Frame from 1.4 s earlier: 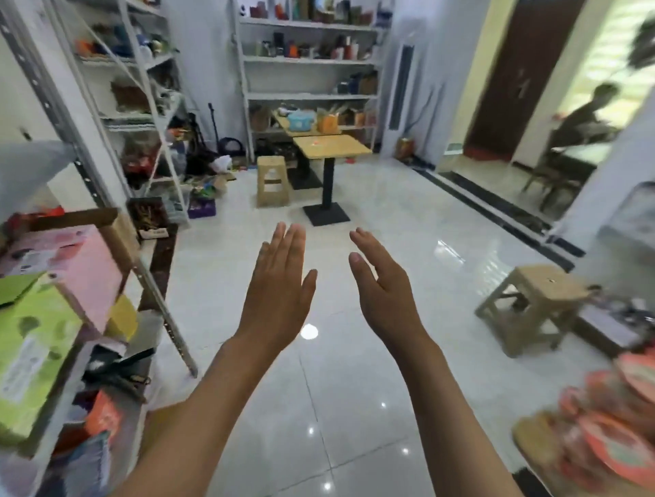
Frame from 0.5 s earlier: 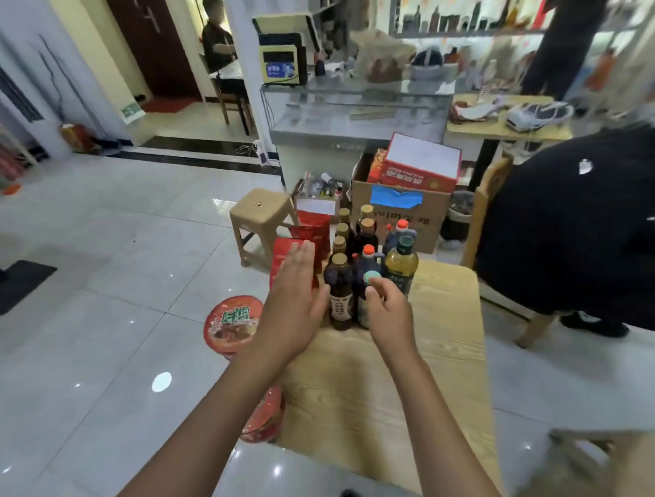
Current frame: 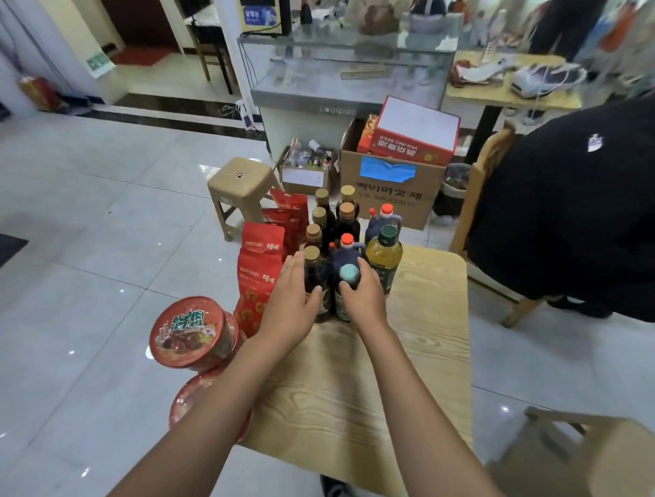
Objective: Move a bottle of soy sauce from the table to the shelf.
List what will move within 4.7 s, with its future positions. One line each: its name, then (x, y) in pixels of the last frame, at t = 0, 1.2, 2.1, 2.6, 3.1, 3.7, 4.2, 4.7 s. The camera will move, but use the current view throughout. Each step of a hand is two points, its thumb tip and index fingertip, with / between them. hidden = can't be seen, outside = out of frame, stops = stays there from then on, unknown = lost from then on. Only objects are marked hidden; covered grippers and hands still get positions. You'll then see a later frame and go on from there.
soy sauce bottle with teal cap: (347, 294) (325, 283) hidden hidden hidden hidden hidden hidden
left hand: (318, 283)/(299, 246) (343, 328)/(323, 267) unknown
right hand: (344, 281)/(361, 258) (325, 237)/(357, 221) unknown

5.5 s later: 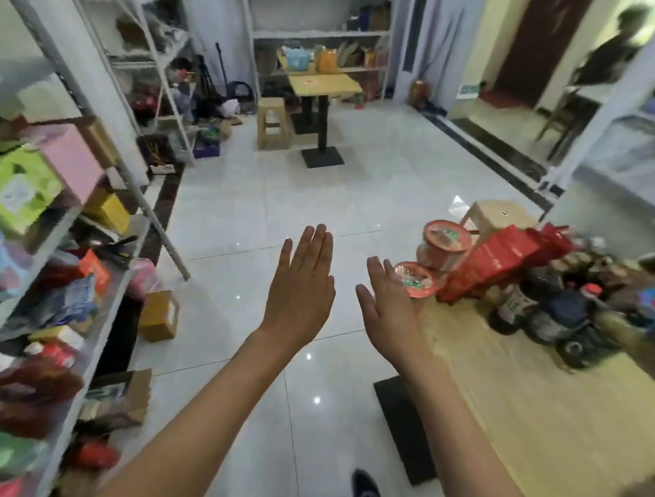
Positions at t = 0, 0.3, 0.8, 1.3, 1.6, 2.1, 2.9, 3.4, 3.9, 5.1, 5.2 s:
tall dark bottle with gold cap and white label: (517, 304) (517, 304) (517, 304) (526, 299) (546, 271) (360, 214) outside hidden hidden hidden hidden
left hand: (329, 276)/(323, 234) (473, 289)/(474, 251) (514, 271)/(514, 239) (513, 269)/(510, 241) (520, 280)/(509, 248) (383, 261)/(344, 224) unknown
right hand: (362, 285)/(370, 260) (509, 304)/(519, 292) (550, 266)/(578, 263) (555, 268)/(568, 262) (569, 220)/(603, 197) (358, 154)/(386, 102) unknown

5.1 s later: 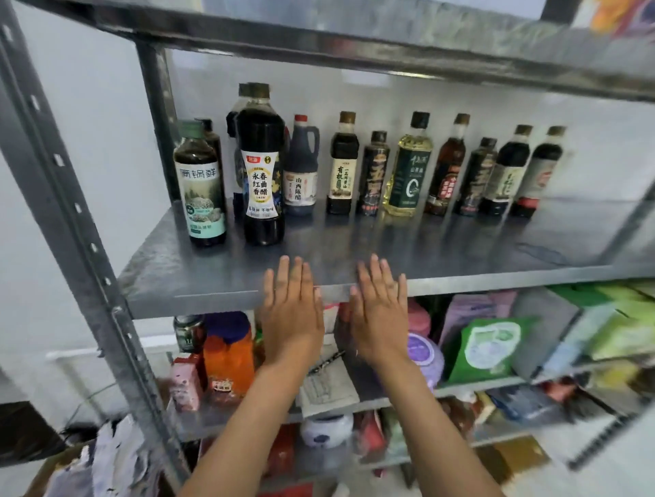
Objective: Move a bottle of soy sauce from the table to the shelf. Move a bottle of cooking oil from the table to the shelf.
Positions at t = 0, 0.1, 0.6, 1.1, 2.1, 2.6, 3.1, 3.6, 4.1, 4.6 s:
cooking oil bottle with green label: hidden hidden hidden hidden hidden hidden hidden outside (394, 258) (349, 182)
left hand: (315, 288)/(302, 269) (331, 317)/(321, 287) outside unknown
right hand: (353, 290)/(357, 273) (374, 327)/(388, 299) outside unknown

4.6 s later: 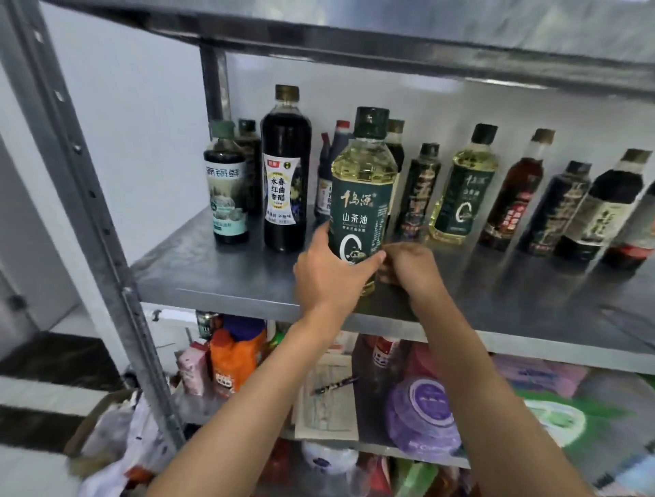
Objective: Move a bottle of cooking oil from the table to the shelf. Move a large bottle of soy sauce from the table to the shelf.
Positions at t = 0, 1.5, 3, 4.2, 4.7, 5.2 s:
cooking oil bottle with green label: (361, 200) (338, 191) stops
left hand: (386, 250)/(340, 223) (387, 392)/(393, 347) unknown
right hand: (385, 252)/(375, 253) (457, 427)/(483, 396) unknown

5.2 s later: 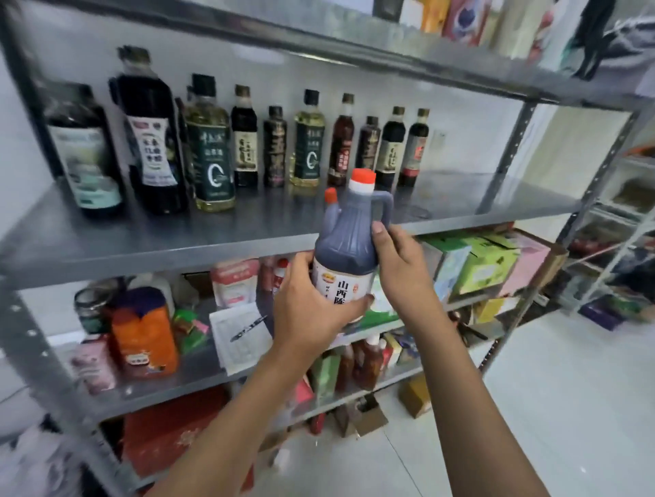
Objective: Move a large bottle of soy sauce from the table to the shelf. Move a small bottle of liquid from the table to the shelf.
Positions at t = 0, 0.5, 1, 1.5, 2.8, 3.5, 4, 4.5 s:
dark jug with red cap and spout: (348, 251) (260, 167) (267, 155) (260, 150) hidden hidden hidden hidden
left hand: (373, 301)/(326, 266) (285, 200)/(244, 182) (287, 185)/(249, 171) (270, 187)/(247, 189) outside unknown
right hand: (372, 224)/(363, 243) (314, 179)/(297, 186) (307, 185)/(298, 195) (306, 188)/(302, 203) outside unknown

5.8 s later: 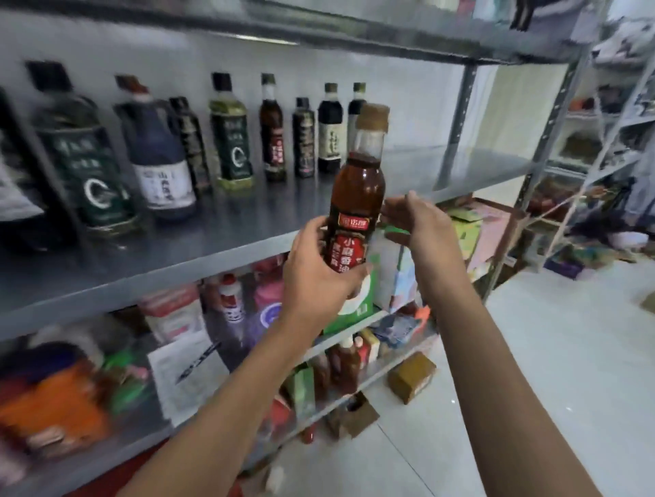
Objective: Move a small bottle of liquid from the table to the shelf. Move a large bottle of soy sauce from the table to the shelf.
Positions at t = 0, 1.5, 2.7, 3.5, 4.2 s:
slim amber bottle with red label: (354, 200) (213, 143) hidden hidden hidden
left hand: (372, 268)/(336, 223) (240, 208)/(211, 191) outside unknown
right hand: (412, 195)/(383, 203) (270, 198)/(264, 201) outside unknown

